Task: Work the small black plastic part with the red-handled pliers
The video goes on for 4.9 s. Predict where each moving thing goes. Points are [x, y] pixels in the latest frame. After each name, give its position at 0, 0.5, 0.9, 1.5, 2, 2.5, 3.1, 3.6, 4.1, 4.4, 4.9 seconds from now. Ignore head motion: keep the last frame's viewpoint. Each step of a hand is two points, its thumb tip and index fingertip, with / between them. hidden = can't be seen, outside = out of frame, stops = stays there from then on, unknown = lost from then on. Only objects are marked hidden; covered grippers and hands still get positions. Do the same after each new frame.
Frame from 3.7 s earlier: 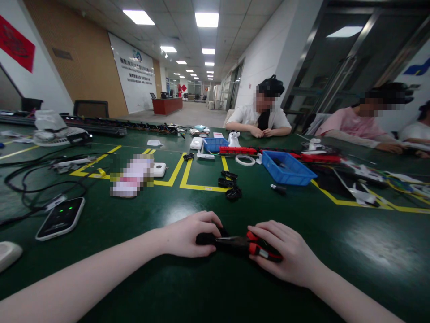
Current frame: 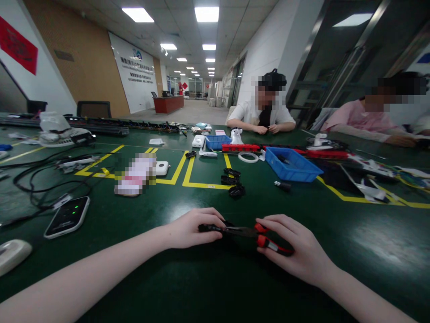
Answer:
right hand: [263, 244]/[256, 221] [262, 246]/[254, 224] [264, 245]/[257, 223] [261, 248]/[254, 229] [257, 251]/[255, 231] [261, 244]/[258, 230] stops

